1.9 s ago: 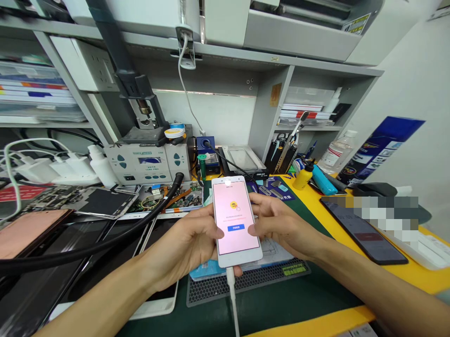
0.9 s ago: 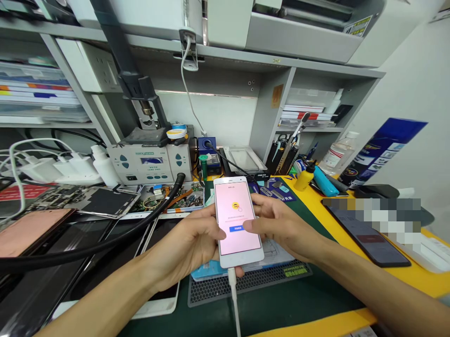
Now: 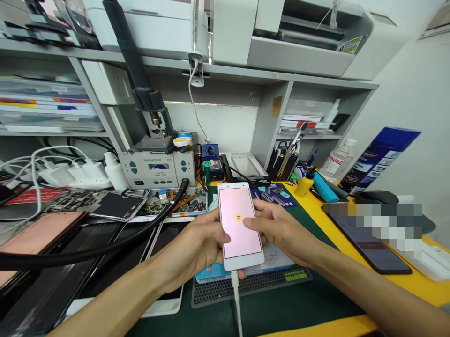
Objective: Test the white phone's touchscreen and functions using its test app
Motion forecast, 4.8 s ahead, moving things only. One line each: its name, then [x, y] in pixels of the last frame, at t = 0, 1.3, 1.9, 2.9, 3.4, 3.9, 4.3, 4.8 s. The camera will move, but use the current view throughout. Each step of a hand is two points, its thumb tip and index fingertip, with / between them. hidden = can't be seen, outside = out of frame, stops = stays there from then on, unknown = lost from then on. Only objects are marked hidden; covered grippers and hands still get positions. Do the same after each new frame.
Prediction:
white smartphone: [240, 226] [235, 226] [236, 227] [236, 229] [236, 232] stops
left hand: [233, 240]/[250, 208] [225, 230]/[243, 203] [227, 233]/[241, 197] [228, 232]/[242, 203] [238, 231]/[243, 217] [229, 233]/[240, 219] [235, 225]/[244, 211] [228, 217]/[244, 212]
right hand: [242, 221]/[233, 209] [267, 280]/[254, 266] [270, 281]/[260, 280] [274, 292]/[266, 294] [278, 291]/[272, 295] [278, 288]/[270, 293] [276, 288]/[267, 292] [275, 287]/[265, 290]

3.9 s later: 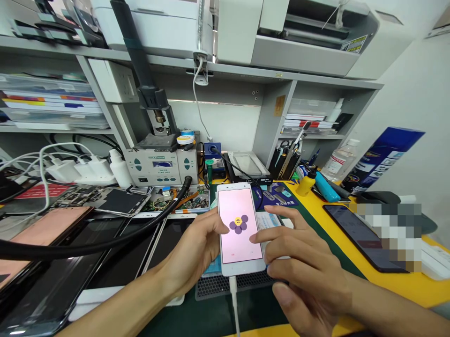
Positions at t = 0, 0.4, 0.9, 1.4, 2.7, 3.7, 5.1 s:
left hand: [232, 229]/[243, 216] [238, 221]/[246, 208] [231, 213]/[247, 209] [229, 211]/[245, 204] [227, 209]/[246, 205] [229, 206]/[245, 203] [228, 204]/[247, 203]
right hand: [281, 280]/[273, 286] [279, 280]/[269, 285] [277, 280]/[267, 282] [263, 293]/[252, 269] [281, 267]/[273, 275] [274, 266]/[263, 267] [264, 282]/[251, 264]

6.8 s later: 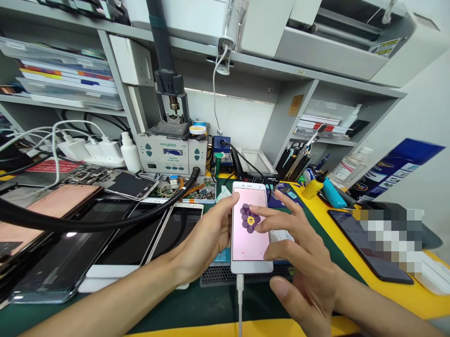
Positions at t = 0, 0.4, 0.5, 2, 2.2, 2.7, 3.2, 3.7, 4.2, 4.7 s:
right hand: [276, 281]/[269, 267] [273, 288]/[266, 273] [269, 293]/[262, 273] [275, 292]/[271, 289] [285, 286]/[281, 290] [278, 289]/[275, 290] [293, 276]/[292, 292] [291, 276]/[290, 290] [291, 264]/[284, 275] [294, 260]/[285, 272]

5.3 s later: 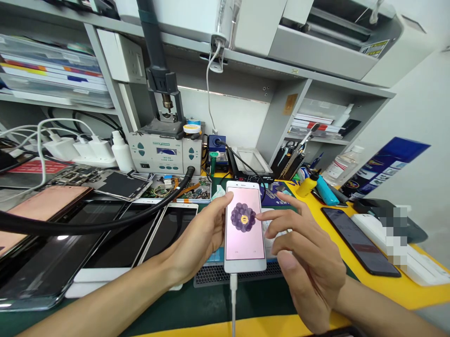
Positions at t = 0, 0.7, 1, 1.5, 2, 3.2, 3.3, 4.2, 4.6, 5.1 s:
right hand: [286, 254]/[275, 264] [276, 261]/[266, 260] [280, 257]/[270, 260] [272, 263]/[262, 257] [265, 274]/[255, 255] [261, 288]/[253, 261] [257, 293]/[248, 261] [267, 290]/[259, 269] [260, 300]/[251, 273] [268, 296]/[265, 287]

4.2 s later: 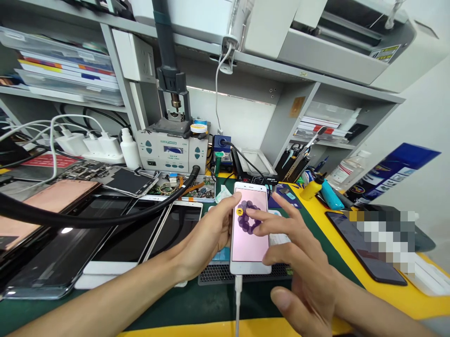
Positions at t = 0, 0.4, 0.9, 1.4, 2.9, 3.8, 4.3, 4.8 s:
right hand: [274, 290]/[267, 270] [266, 300]/[258, 273] [275, 296]/[272, 287] [277, 297]/[276, 296] [285, 294]/[284, 303] [288, 286]/[285, 296] [292, 282]/[288, 294] [292, 277]/[288, 286]

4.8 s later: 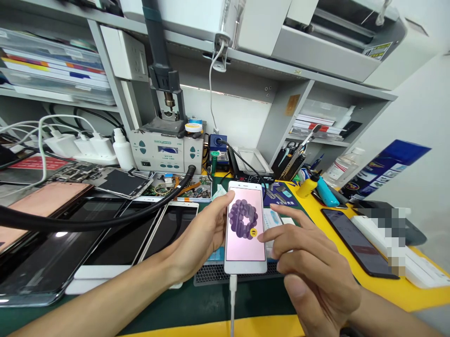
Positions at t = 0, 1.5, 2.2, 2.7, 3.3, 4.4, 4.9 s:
right hand: [286, 275]/[282, 285] [294, 254]/[288, 266] [290, 250]/[281, 259] [283, 253]/[274, 259] [276, 257]/[266, 255] [276, 262]/[265, 254] [268, 271]/[258, 251]

